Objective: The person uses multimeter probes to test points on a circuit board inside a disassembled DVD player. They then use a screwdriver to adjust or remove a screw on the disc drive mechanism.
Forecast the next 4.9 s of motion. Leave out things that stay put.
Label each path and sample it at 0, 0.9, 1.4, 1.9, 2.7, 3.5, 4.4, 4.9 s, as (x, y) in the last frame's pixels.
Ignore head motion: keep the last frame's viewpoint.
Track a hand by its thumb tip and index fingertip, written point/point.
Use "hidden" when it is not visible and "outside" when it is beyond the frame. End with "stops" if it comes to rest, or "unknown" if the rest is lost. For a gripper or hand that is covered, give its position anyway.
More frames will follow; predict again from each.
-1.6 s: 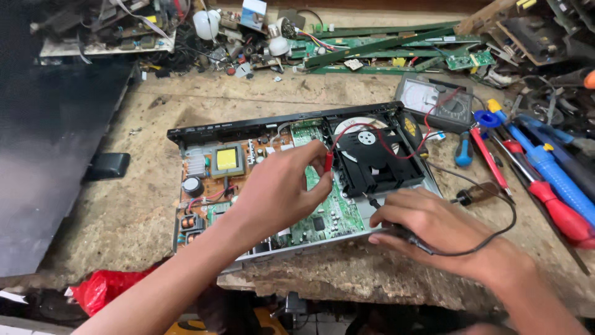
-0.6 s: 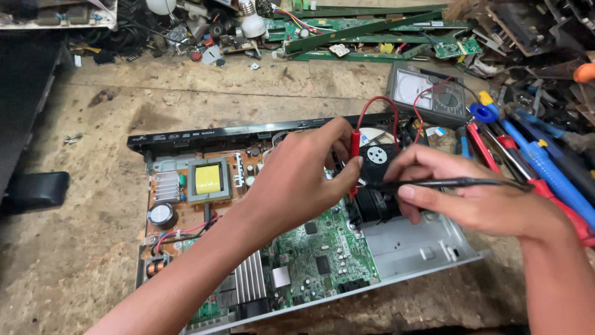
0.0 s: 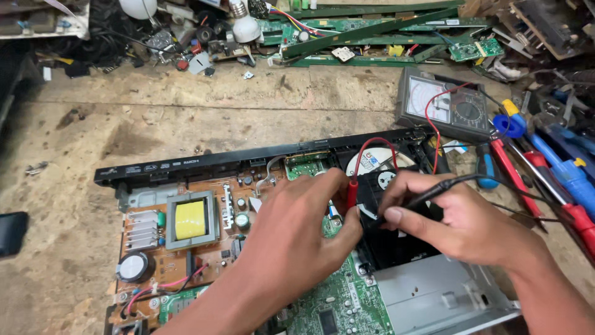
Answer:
red multimeter probe: (351, 195) (369, 220) (351, 211) (362, 219) (345, 223) (340, 223) (338, 222) (330, 215)
black multimeter probe: (418, 199) (420, 227) (407, 230) (407, 233) (407, 234) (400, 244) (404, 248) (396, 249)
left hand: (356, 215)/(340, 208) (378, 237)/(370, 227) (355, 227)/(351, 220) (368, 233)/(364, 224) (351, 240)/(348, 226) (346, 237)/(341, 224) (343, 238)/(339, 225) (337, 231)/(330, 220)
right hand: (389, 214)/(384, 217) (383, 236)/(383, 241) (375, 239)/(370, 244) (375, 240)/(373, 245) (374, 243)/(371, 246) (369, 250)/(370, 254) (374, 251)/(376, 258) (367, 253)/(372, 262)

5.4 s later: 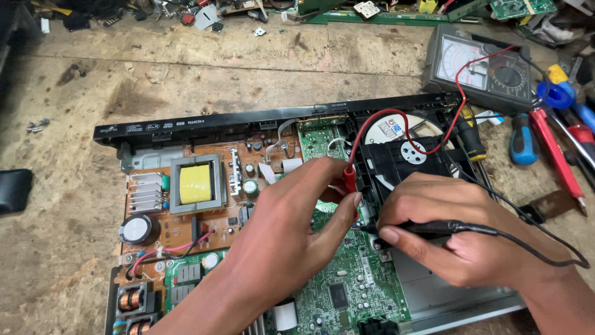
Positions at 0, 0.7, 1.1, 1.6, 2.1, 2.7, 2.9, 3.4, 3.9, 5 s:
red multimeter probe: (350, 181) (355, 187) (359, 201) (362, 206) (394, 253) (380, 250) (379, 251) (380, 244) (381, 239) (377, 238)
black multimeter probe: (423, 227) (428, 220) (432, 225) (435, 227) (439, 228) (439, 227) (439, 227) (441, 223) (436, 202) (440, 213)
left hand: (356, 199)/(348, 187) (362, 205)/(354, 189) (365, 215)/(354, 204) (368, 221)/(353, 214) (368, 255)/(397, 246) (372, 246)/(383, 245) (371, 247)/(373, 248) (376, 246)/(374, 241) (371, 241)/(362, 239) (379, 248)/(371, 236)
right hand: (387, 229)/(392, 240) (392, 220)/(397, 231) (389, 227)/(397, 228) (385, 229)/(399, 231) (390, 233)/(396, 233) (388, 233)/(402, 236) (392, 230)/(402, 232) (395, 227)/(397, 222) (397, 216)/(393, 217) (390, 231)/(401, 237)

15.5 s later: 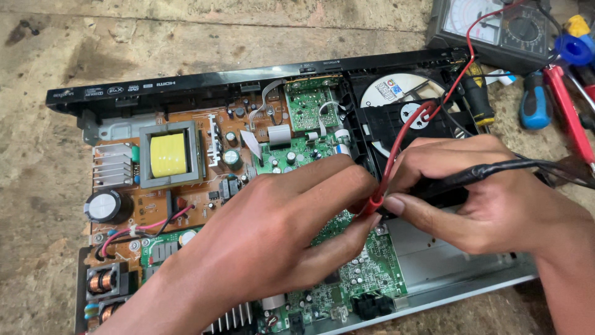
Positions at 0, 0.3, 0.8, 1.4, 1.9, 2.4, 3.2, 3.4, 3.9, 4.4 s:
red multimeter probe: (371, 206) (372, 206) (372, 204) (373, 206) (374, 210) (375, 212) (375, 213) (376, 214) (391, 232) (389, 227)
left hand: (368, 220)/(363, 207) (372, 220)/(361, 211) (369, 218)/(364, 206) (372, 220)/(367, 207) (372, 224)/(365, 212) (374, 227)/(368, 214) (374, 229)/(368, 216) (373, 229)/(367, 216) (394, 245)/(387, 236) (390, 241)/(383, 227)
right hand: (387, 199)/(395, 206) (384, 199)/(397, 209) (386, 203)/(398, 212) (387, 200)/(395, 207) (384, 204)/(397, 210) (382, 206)/(402, 216) (390, 204)/(393, 214) (388, 204)/(398, 215) (395, 203)/(398, 211) (394, 209)/(404, 215)

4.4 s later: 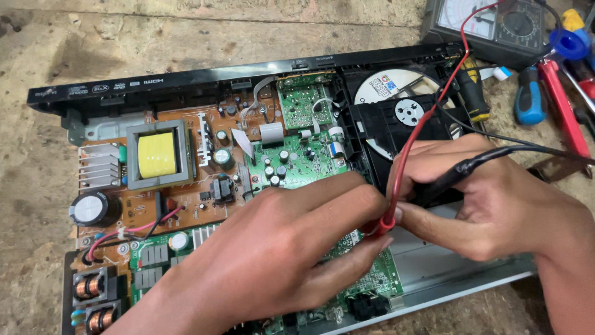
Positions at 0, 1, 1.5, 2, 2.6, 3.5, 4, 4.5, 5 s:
red multimeter probe: (382, 227) (382, 225) (381, 226) (380, 223) (372, 214) (426, 210) outside (582, 213) (582, 213)
black multimeter probe: (442, 182) (437, 182) (439, 182) (460, 176) (443, 186) outside outside outside outside
stubby brown-handled screwdriver: (557, 167) (557, 167) (557, 167) (557, 167) (557, 167) (557, 167) (557, 167) (557, 167) (463, 281)
left hand: (383, 242)/(376, 227) (383, 242)/(373, 223) (384, 244)/(372, 225) (381, 239)/(384, 215) (376, 236)/(367, 222) (432, 200)/(398, 157) outside (548, 219)/(528, 188) (374, 192)/(381, 129)
right hand: (388, 208)/(399, 214) (385, 210)/(397, 215) (386, 210)/(395, 215) (398, 194)/(413, 208) (392, 201)/(398, 212) (578, 72)/(590, 103) outside (558, 195)/(539, 160) (430, 284)/(424, 241)

